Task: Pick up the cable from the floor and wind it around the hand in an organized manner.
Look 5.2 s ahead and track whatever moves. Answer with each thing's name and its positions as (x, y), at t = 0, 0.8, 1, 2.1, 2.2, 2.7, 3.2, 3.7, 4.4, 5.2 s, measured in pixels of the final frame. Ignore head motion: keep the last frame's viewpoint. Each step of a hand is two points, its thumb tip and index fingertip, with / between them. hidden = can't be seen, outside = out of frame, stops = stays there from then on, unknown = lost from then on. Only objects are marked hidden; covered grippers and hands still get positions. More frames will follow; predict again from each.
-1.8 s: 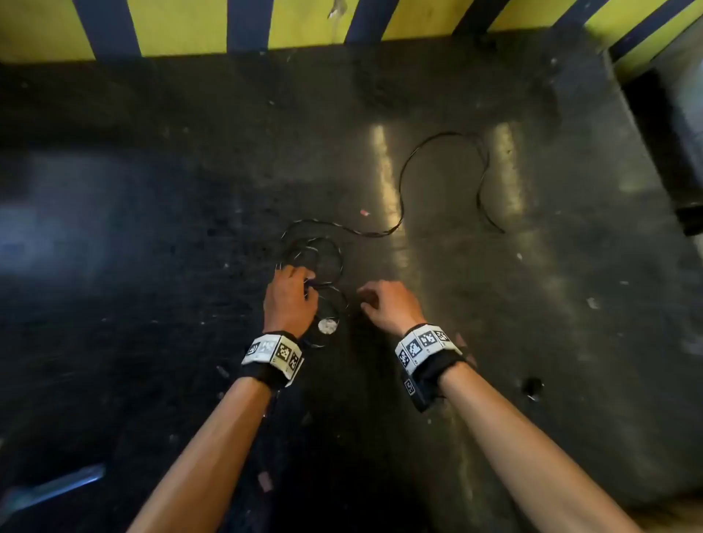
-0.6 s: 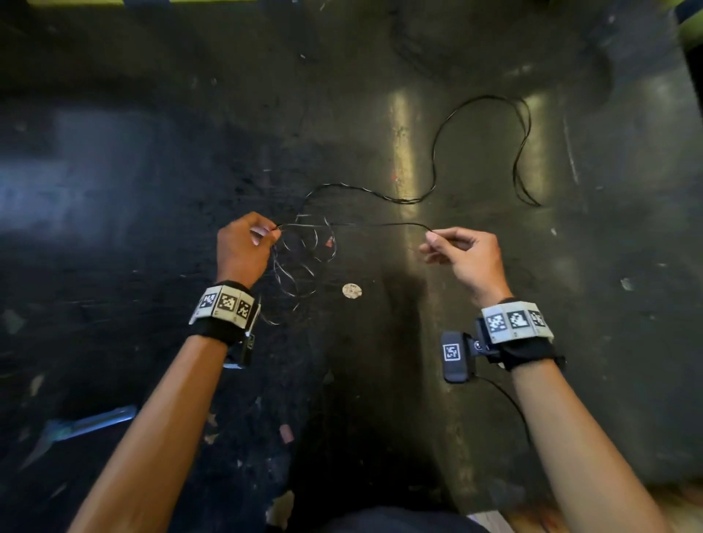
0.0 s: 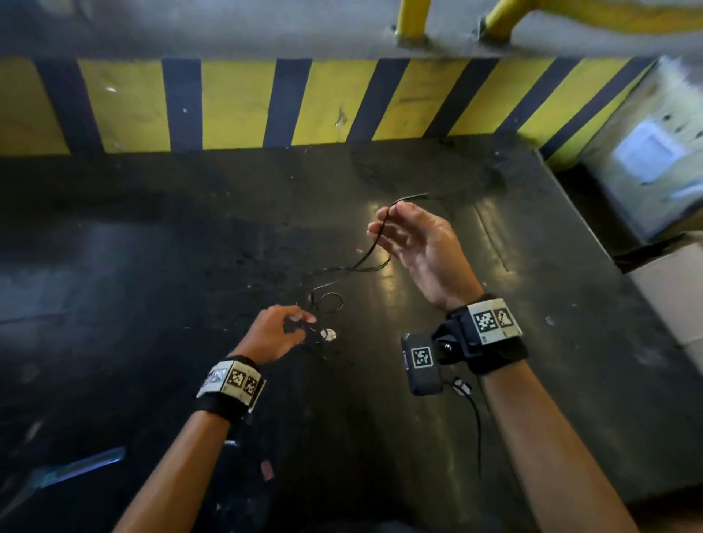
thin black cable: (346, 269) (350, 300) (344, 301) (356, 293) (359, 287) (337, 266) (305, 239) (328, 208) (262, 169) (239, 168)
left hand: (302, 331)/(313, 320) (282, 222)/(295, 251) (217, 136)/(241, 141) (314, 189)/(335, 197) (314, 191)/(347, 197) (306, 183)/(353, 173) (214, 49)/(253, 39) (317, 176)/(339, 178) (242, 81)/(269, 80) (213, 85)/(245, 83)
right hand: (399, 211)/(387, 217) (326, 226)/(328, 230) (331, 239)/(315, 256) (332, 181)/(339, 171) (330, 161)/(335, 147) (335, 176)/(328, 186) (321, 245)/(313, 257) (360, 128)/(361, 165) (298, 243)/(316, 275) (285, 262)/(300, 294)

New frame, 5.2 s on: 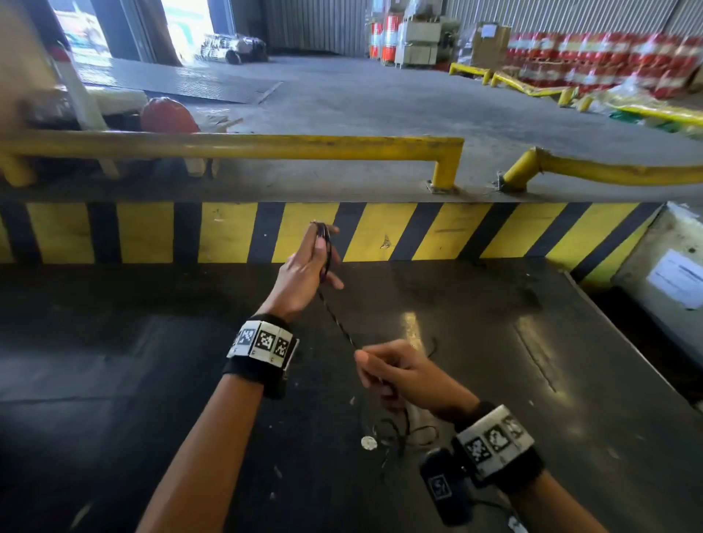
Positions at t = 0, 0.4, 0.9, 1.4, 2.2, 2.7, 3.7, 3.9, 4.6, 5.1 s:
thin black cable: (330, 286) (371, 311) (300, 246) (366, 313) (358, 309) (325, 239) (347, 294) (326, 250) (361, 338) (310, 285)
left hand: (321, 235)/(339, 233) (363, 287)/(393, 290) (292, 214)/(307, 207) (358, 293)/(388, 290) (358, 288)/(382, 292) (307, 218)/(340, 205) (332, 269)/(380, 267) (310, 226)/(346, 221) (359, 316)/(383, 324) (302, 263)/(324, 262)
right hand: (357, 356)/(368, 382) (380, 246)/(386, 258) (341, 370)/(336, 389) (377, 261)/(385, 274) (381, 250)/(382, 268) (344, 318)/(349, 352) (380, 295)/(371, 307) (351, 327)/(342, 344) (400, 230)/(394, 256) (327, 358)/(328, 382)

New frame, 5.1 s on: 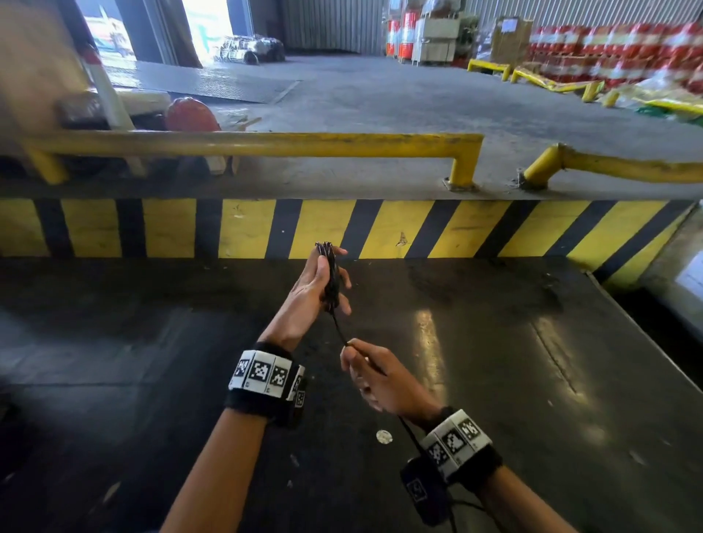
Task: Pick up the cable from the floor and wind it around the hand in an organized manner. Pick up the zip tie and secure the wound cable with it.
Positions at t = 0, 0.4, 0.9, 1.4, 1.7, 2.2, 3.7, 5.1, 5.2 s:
thin black cable: (330, 277) (348, 326) (352, 307) (347, 321) (386, 361) (395, 391) (452, 499) (488, 493) (489, 496)
small black tie strip: outside outside outside outside outside outside outside (517, 474) (513, 468)
left hand: (323, 255)/(344, 255) (350, 316)/(360, 316) (337, 288)/(372, 281) (343, 303)/(359, 301) (390, 344)/(398, 342) (383, 357)/(380, 398) (447, 474)/(445, 478) (474, 464)/(477, 467) (474, 465)/(474, 469)
right hand: (346, 349)/(347, 372) (385, 300)/(387, 322) (369, 317)/(366, 338) (370, 372)/(369, 379) (391, 358)/(399, 355) (397, 374)/(393, 354) outside (507, 465)/(523, 473) (493, 461)/(510, 466)

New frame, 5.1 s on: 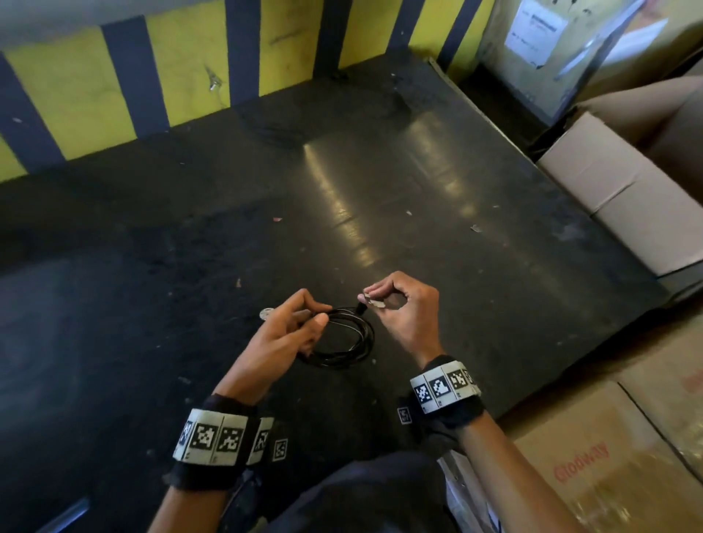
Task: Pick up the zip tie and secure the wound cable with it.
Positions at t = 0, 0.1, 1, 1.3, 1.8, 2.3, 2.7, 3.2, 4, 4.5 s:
thin black cable: (341, 337) (338, 342) (305, 356) (304, 359) (309, 368) (321, 367) (284, 304) (303, 304) (318, 342) (302, 352)
small black tie strip: (368, 303) (360, 303) (299, 317) (303, 326) (310, 336) (316, 336) (253, 286) (278, 333) (319, 377) (301, 381)
left hand: (321, 319)/(326, 319) (318, 323)/(321, 324) (291, 329)/(282, 336) (292, 333)/(275, 341) (297, 337)/(277, 344) (306, 342)/(303, 341) (257, 306)/(259, 305) (269, 298)/(242, 279) (306, 320)/(299, 319) (295, 333)/(290, 328)
right hand: (360, 299)/(374, 300) (344, 305)/(358, 301) (306, 311)/(303, 322) (306, 366)/(299, 324) (308, 341)/(311, 329) (315, 316)/(319, 326) (307, 324)/(303, 321) (310, 285)/(303, 270) (332, 310)/(324, 301) (421, 336)/(416, 329)

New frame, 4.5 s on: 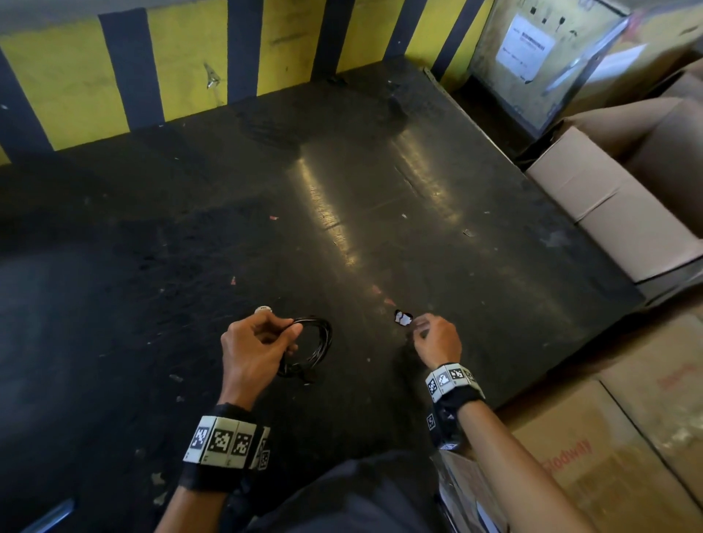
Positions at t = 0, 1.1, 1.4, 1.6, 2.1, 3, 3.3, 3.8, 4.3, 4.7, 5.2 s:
thin black cable: (304, 347) (307, 355) (302, 354) (295, 352) (289, 353) (288, 364) (286, 366) (294, 371) (300, 370) stops
small black tie strip: (304, 375) (307, 383) (305, 382) (299, 380) (294, 381) (287, 396) (290, 397) (295, 405) (303, 404) (310, 402) (312, 397)
black tie strip with white backing: (403, 318) (397, 325) (388, 316) (383, 313) (369, 306) (294, 331) (297, 335) (293, 329) (297, 332) (306, 332) (307, 332)
left hand: (297, 329)/(292, 323) (300, 340)/(295, 334) (293, 338)/(288, 333) (287, 338)/(281, 335) (278, 339)/(273, 335) (280, 349)/(274, 341) (273, 346)/(269, 343) (281, 348)/(278, 348) (283, 347)/(282, 349) (281, 346)/(286, 348) (286, 345)/(289, 342)
right hand: (416, 335)/(412, 328) (396, 327)/(399, 321) (391, 320)/(394, 312) (390, 317)/(391, 307) (367, 311)/(371, 311) (294, 317)/(301, 323) (304, 344)/(292, 318) (299, 323)/(296, 328) (308, 349)/(292, 336) (294, 351)/(299, 334) (298, 335)/(295, 323)

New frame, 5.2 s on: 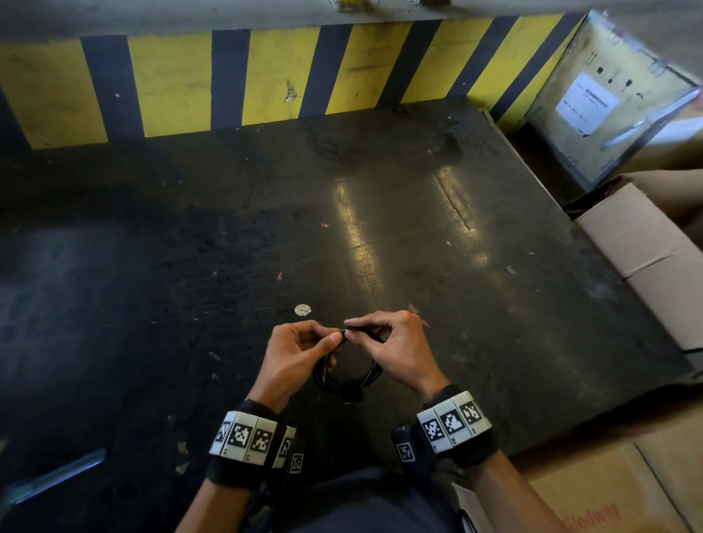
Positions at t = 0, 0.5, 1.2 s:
thin black cable: (348, 362) (338, 355) (315, 326)
small black tie strip: (353, 392) (336, 386) hidden
left hand: (336, 339)/(338, 337) (331, 336)/(334, 328) (296, 330)/(296, 350)
right hand: (349, 332)/(347, 321) (346, 322)/(348, 322) (336, 320)/(340, 318)

